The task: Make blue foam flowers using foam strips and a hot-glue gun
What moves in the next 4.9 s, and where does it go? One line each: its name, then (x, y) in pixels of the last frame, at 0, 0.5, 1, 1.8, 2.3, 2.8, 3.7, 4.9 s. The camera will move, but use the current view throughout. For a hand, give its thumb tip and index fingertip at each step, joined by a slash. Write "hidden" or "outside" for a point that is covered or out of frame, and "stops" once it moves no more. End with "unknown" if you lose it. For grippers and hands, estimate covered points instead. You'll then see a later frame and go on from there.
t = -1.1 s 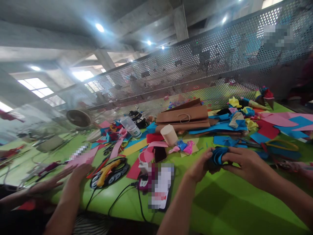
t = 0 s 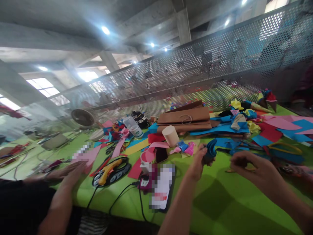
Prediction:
blue foam flower: (211, 151) (214, 153) (215, 154) stops
left hand: (206, 147)/(208, 150) (211, 151)/(213, 151) (218, 156)/(215, 152) (223, 160)/(219, 155) (218, 158)/(217, 157) (220, 159)/(217, 158) (219, 156)/(220, 155) (220, 157)/(220, 158)
right hand: (231, 164)/(232, 163) (220, 160)/(215, 156) (220, 161)/(218, 164) (222, 162)/(221, 166) (223, 164)/(217, 163) (224, 164)/(218, 164) (227, 170)/(221, 166) unknown

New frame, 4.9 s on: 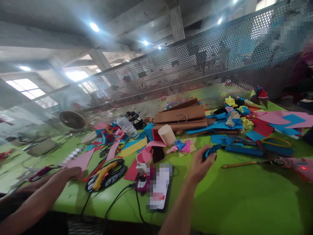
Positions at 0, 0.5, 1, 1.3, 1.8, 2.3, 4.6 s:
pink hot-glue gun: (297, 166) (274, 163) (258, 160) (250, 159) (248, 159) (247, 159) hidden

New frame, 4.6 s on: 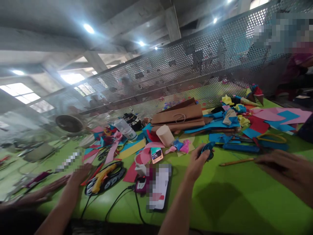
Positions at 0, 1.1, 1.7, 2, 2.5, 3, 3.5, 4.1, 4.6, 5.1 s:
blue foam flower: (208, 151) (210, 152) (211, 152) (211, 153) (212, 155) (214, 154) (215, 153) stops
left hand: (210, 149)/(213, 151) (214, 152)/(213, 156) (215, 152)/(216, 154) (216, 154)/(217, 154) (216, 154)/(216, 154) (215, 154)/(215, 152) (215, 154)/(214, 153) (215, 151)/(215, 153) stops

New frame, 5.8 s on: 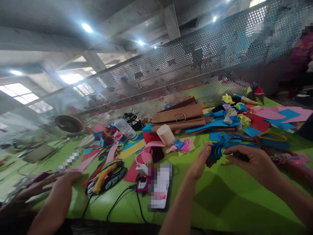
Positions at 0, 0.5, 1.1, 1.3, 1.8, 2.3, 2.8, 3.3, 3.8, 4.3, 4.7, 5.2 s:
blue foam flower: (216, 152) (212, 147) (214, 146) (210, 144) (215, 146) (216, 147) (216, 148) (224, 147) (226, 147) (226, 148) (226, 149) (225, 150)
left hand: (209, 145)/(215, 150) (208, 145)/(217, 147) (212, 149)/(217, 144) (219, 156)/(215, 147) (228, 158)/(218, 146) (230, 159)/(221, 145) (230, 159)/(221, 144) (225, 156)/(220, 147) (229, 156)/(223, 147) (225, 154)/(222, 147) (225, 154)/(222, 147) (225, 156)/(224, 151)
right hand: (226, 157)/(225, 155) (227, 158)/(226, 156) (226, 162)/(222, 163) (227, 163)/(222, 161) (229, 161)/(220, 154) (230, 164)/(220, 156) (229, 166)/(220, 157) (235, 159)/(229, 154) (233, 158)/(229, 156) (233, 158)/(230, 157) (232, 159)/(229, 158) (232, 161)/(226, 158)

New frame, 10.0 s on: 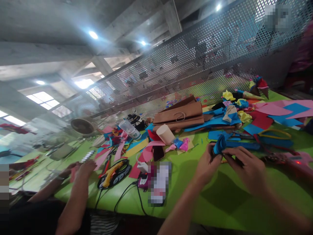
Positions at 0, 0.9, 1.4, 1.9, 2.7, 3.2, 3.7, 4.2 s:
left hand: (221, 156)/(220, 150) (221, 157)/(219, 150) (217, 158)/(220, 152) (218, 154)/(220, 152) (216, 152)/(219, 152) (213, 153)/(218, 153) (216, 155)/(219, 153) (216, 156)/(220, 155)

